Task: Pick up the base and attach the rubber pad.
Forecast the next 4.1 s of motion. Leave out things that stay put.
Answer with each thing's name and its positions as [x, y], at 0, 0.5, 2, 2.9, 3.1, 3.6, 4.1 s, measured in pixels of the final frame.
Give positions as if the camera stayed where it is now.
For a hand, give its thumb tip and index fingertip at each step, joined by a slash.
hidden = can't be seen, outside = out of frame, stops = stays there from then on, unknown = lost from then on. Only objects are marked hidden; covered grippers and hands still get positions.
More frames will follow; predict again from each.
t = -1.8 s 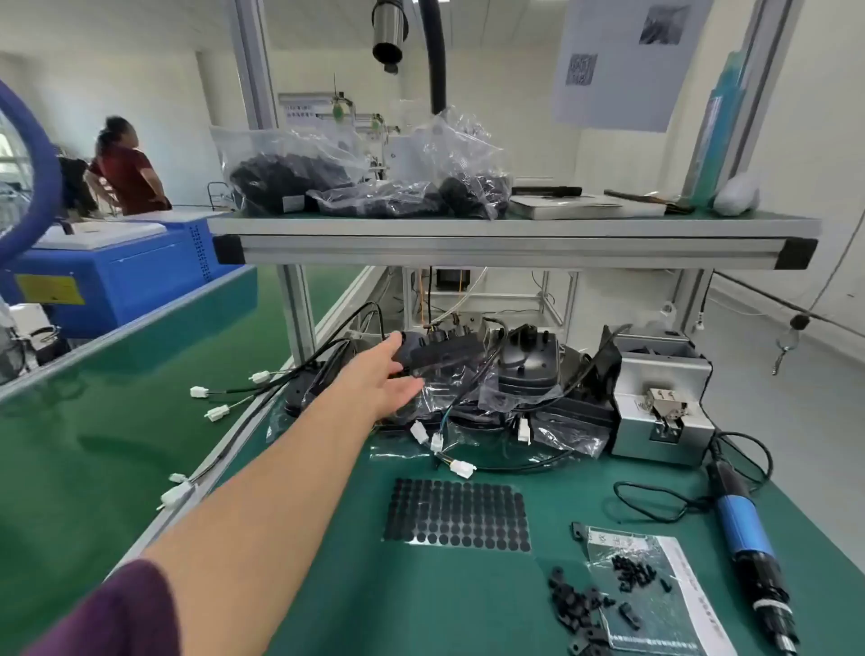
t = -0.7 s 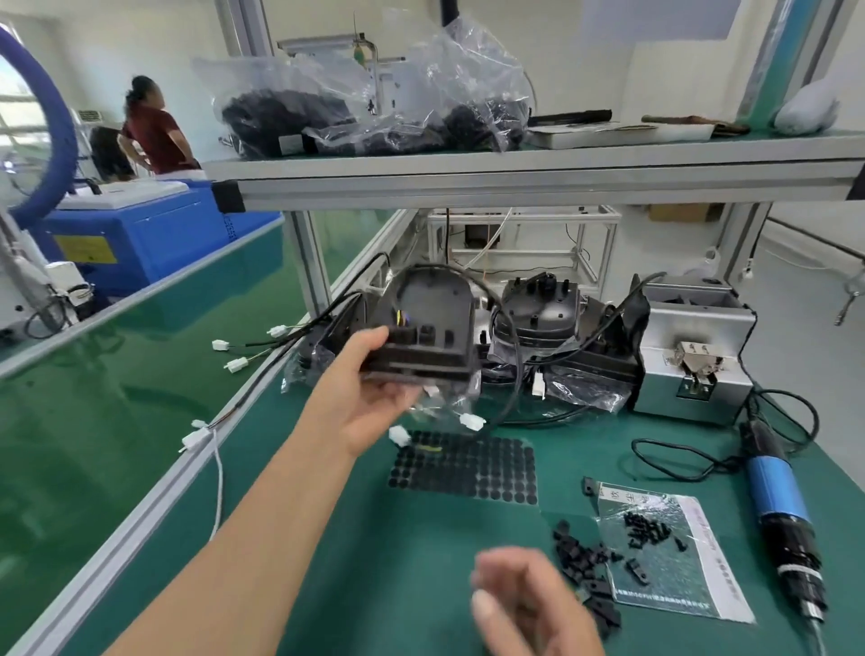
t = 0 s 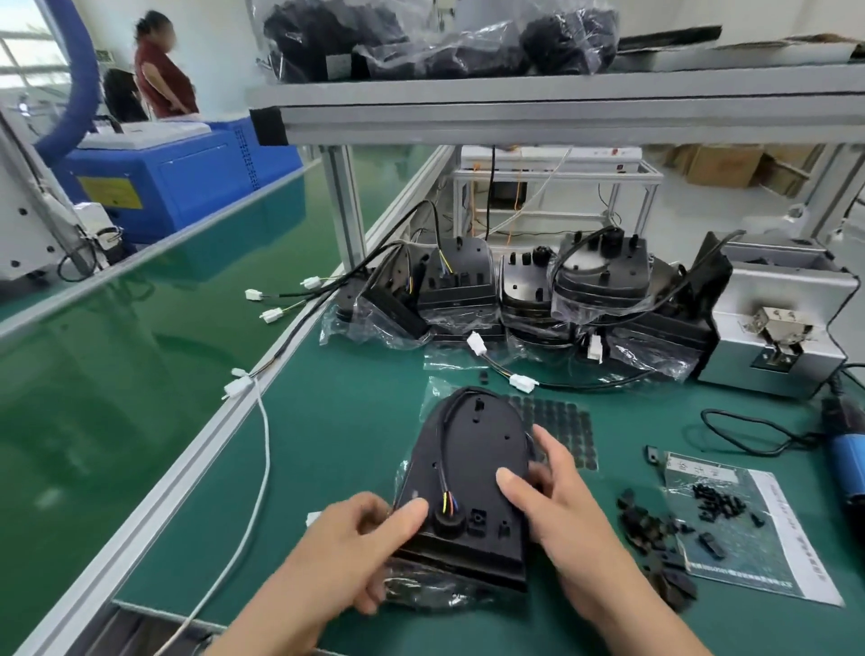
left hand: [430, 505]/[403, 539] [448, 393]/[456, 394] [570, 391]/[561, 391] [578, 391]/[564, 387] [576, 387]/[564, 384] [576, 392]/[566, 392] [574, 395]/[566, 395]
right hand: [496, 471]/[530, 415] [597, 421]/[598, 407] [579, 404]/[578, 399] [594, 408]/[589, 404] [588, 400]/[588, 400] [600, 399]/[603, 402] [585, 407]/[581, 402]

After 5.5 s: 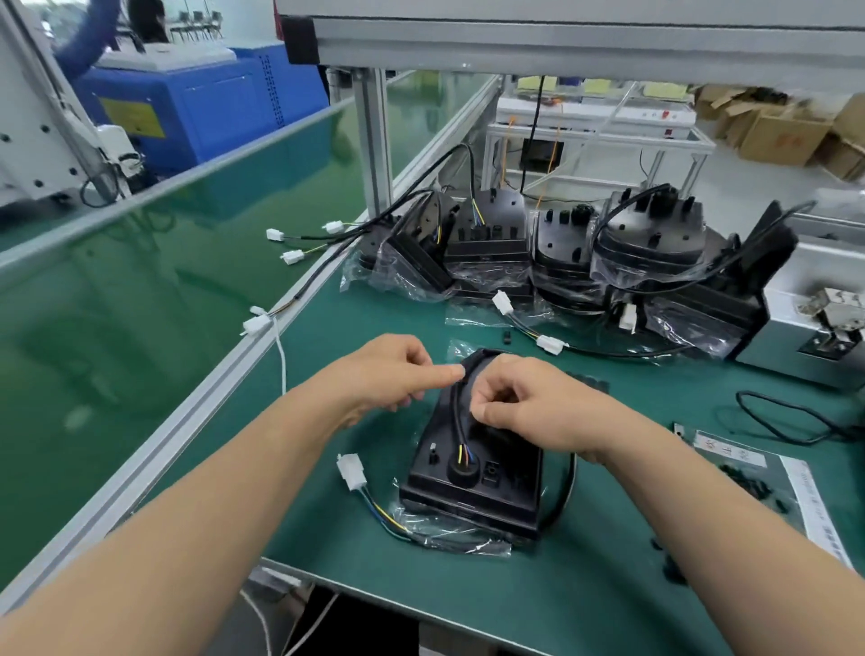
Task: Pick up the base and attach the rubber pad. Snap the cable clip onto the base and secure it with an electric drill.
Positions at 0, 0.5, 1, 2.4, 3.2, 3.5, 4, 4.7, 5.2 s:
small round black rubber pad: [472, 413] [459, 408] [451, 411] [454, 412] [441, 418] hidden hidden hidden hidden
small black cable clip: hidden hidden hidden hidden hidden hidden hidden [613, 403] [499, 392]
left hand: [464, 369]/[431, 377] [423, 414]/[437, 374] [430, 419]/[440, 412] [447, 419]/[441, 411] [435, 411]/[437, 409] [441, 402]/[460, 378] [495, 391]/[522, 402] [489, 393]/[528, 369] [496, 394]/[497, 407]
right hand: [481, 411]/[481, 423] [462, 404]/[462, 414] [454, 410]/[455, 414] [458, 406]/[458, 416] [443, 415]/[467, 404] [558, 380]/[560, 382] [639, 462]/[649, 455] [615, 410]/[620, 398] [506, 400]/[514, 391]

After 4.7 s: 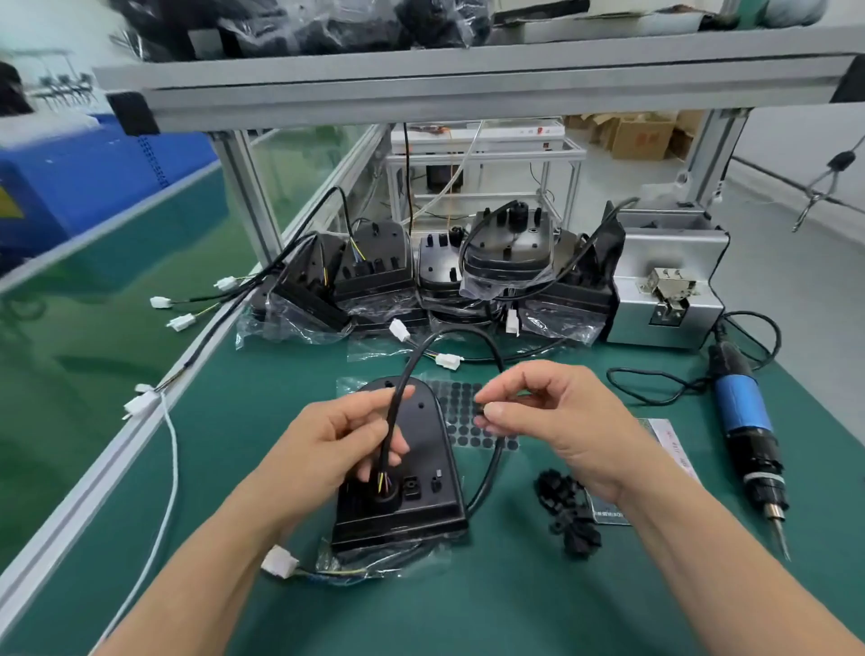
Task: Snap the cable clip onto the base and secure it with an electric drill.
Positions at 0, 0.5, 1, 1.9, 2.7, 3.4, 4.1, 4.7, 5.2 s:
small black cable clip: [478, 410] [380, 422] [382, 420] [386, 432] [387, 431] [384, 424] [375, 437] [398, 436] [410, 448]
left hand: [377, 424]/[408, 393] [379, 425]/[382, 437] [381, 437]/[382, 443] [375, 437]/[385, 420] [377, 435]/[376, 398] [389, 437]/[380, 433] [358, 444]/[367, 420] [406, 441]/[401, 418] [403, 449]/[413, 435]
right hand: [484, 415]/[481, 404] [388, 428]/[390, 419] [395, 415]/[386, 410] [405, 429]/[389, 421] [406, 420]/[396, 413] [397, 426]/[388, 416] [388, 436]/[387, 432] [411, 423]/[424, 405] [448, 448]/[459, 448]

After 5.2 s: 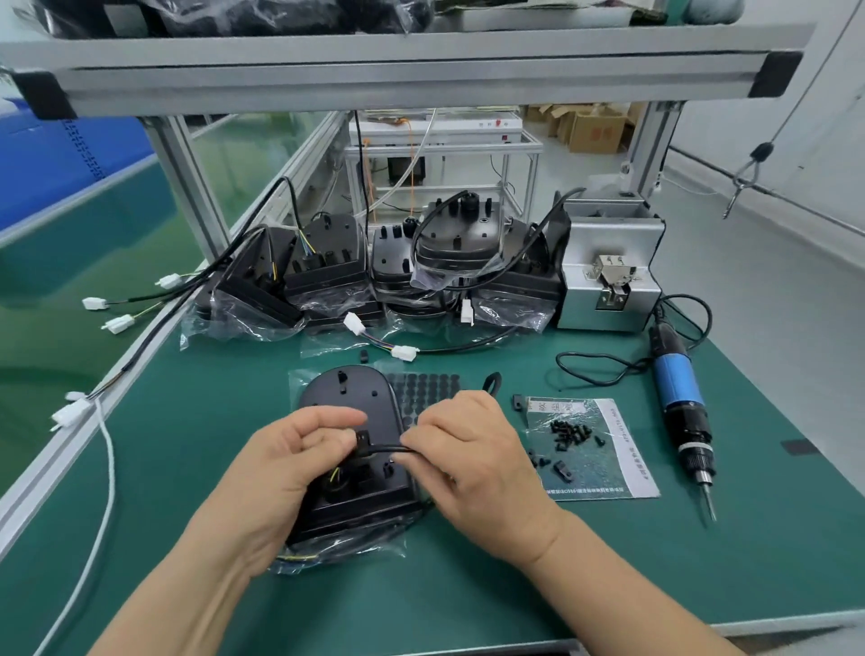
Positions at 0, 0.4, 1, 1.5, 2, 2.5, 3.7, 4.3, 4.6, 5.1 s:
small black cable clip: [362, 441] [371, 446] [369, 445] [368, 449] [366, 453] [363, 478] [361, 481] [363, 473] stops
small black screw: hidden hidden [543, 380] [361, 444] [363, 446] [377, 469] [361, 471] [361, 464] stops
left hand: [354, 442]/[367, 428] [365, 439]/[372, 445] [360, 451]/[374, 449] [369, 450]/[370, 454] [360, 456]/[361, 447] [360, 495]/[349, 477] [355, 494]/[349, 484] [380, 474]/[355, 468] [365, 477]/[357, 463] [365, 471]/[358, 463]
right hand: [401, 438]/[413, 438] [584, 403]/[581, 396] [539, 385]/[543, 379] [364, 453]/[362, 452] [367, 450]/[368, 441] [382, 476]/[379, 468] [367, 463]/[365, 467] [361, 464]/[363, 462] [358, 466]/[362, 460] [353, 463]/[367, 457]

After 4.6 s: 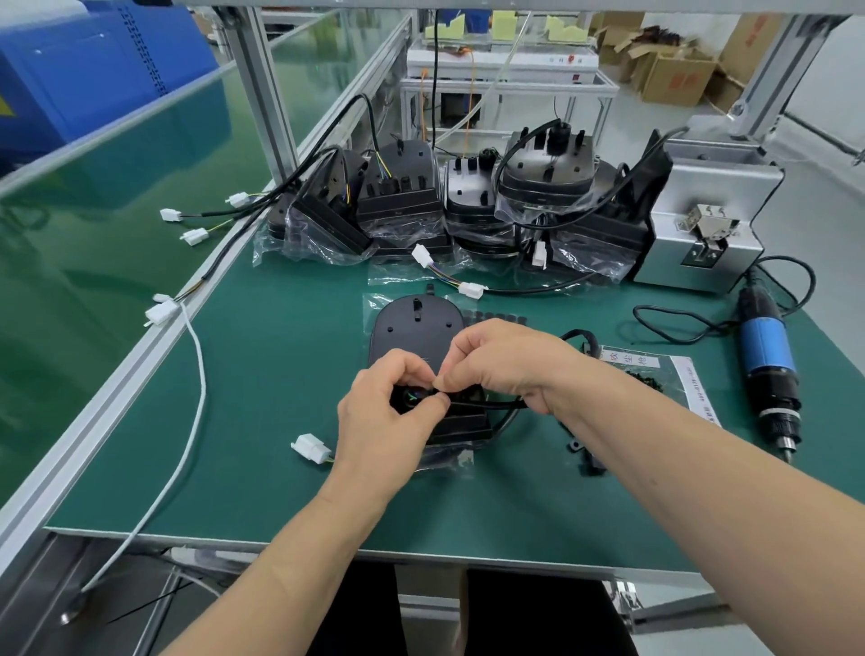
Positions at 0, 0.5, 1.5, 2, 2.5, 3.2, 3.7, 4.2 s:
blue and black electric screwdriver: [766, 350] [766, 350] [763, 347] [709, 298] [541, 188] [509, 216] [497, 222] [483, 217]
right hand: [434, 387]/[440, 381] [430, 383]/[446, 378] [729, 371]/[793, 378] [751, 249]/[679, 288] [582, 133]/[504, 167] [465, 179]/[473, 186] [457, 191]/[462, 192] [438, 200]/[447, 193]

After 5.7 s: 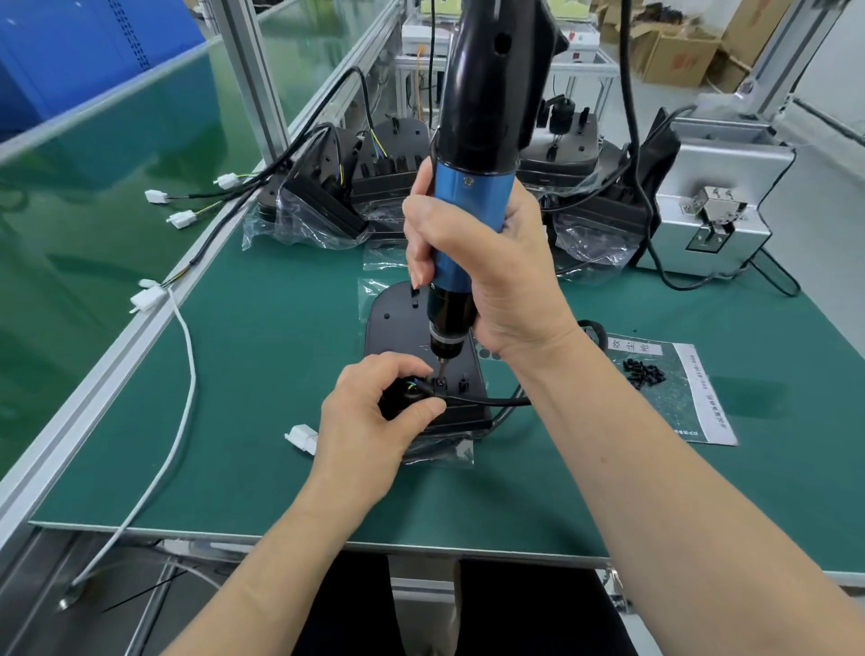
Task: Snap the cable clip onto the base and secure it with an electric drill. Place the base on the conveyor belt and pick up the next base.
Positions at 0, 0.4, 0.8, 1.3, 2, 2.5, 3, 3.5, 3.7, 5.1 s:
black plastic base with cable: [422, 358] [422, 358] [422, 358] [422, 358] [427, 364] [432, 355] [353, 247] [243, 184] [110, 111] [99, 246]
blue and black electric screwdriver: [470, 210] [471, 214] [508, 211] [695, 167] [702, 319] [712, 322] [712, 322] hidden hidden hidden
left hand: [440, 402]/[434, 372] [447, 400]/[431, 372] [447, 401]/[428, 383] [449, 400]/[449, 382] [412, 350]/[343, 320] [421, 327]/[416, 335] [305, 230]/[325, 233] [203, 169]/[245, 205] [83, 95]/[130, 111] [76, 230]/[39, 270]
right hand: [403, 210]/[413, 202] [402, 215]/[400, 187] [437, 195]/[453, 176] [660, 95]/[659, 120] [669, 307]/[723, 274] [556, 279]/[556, 263] [475, 232]/[423, 259] [323, 145]/[258, 156] [276, 124]/[239, 156] [381, 133]/[400, 146]

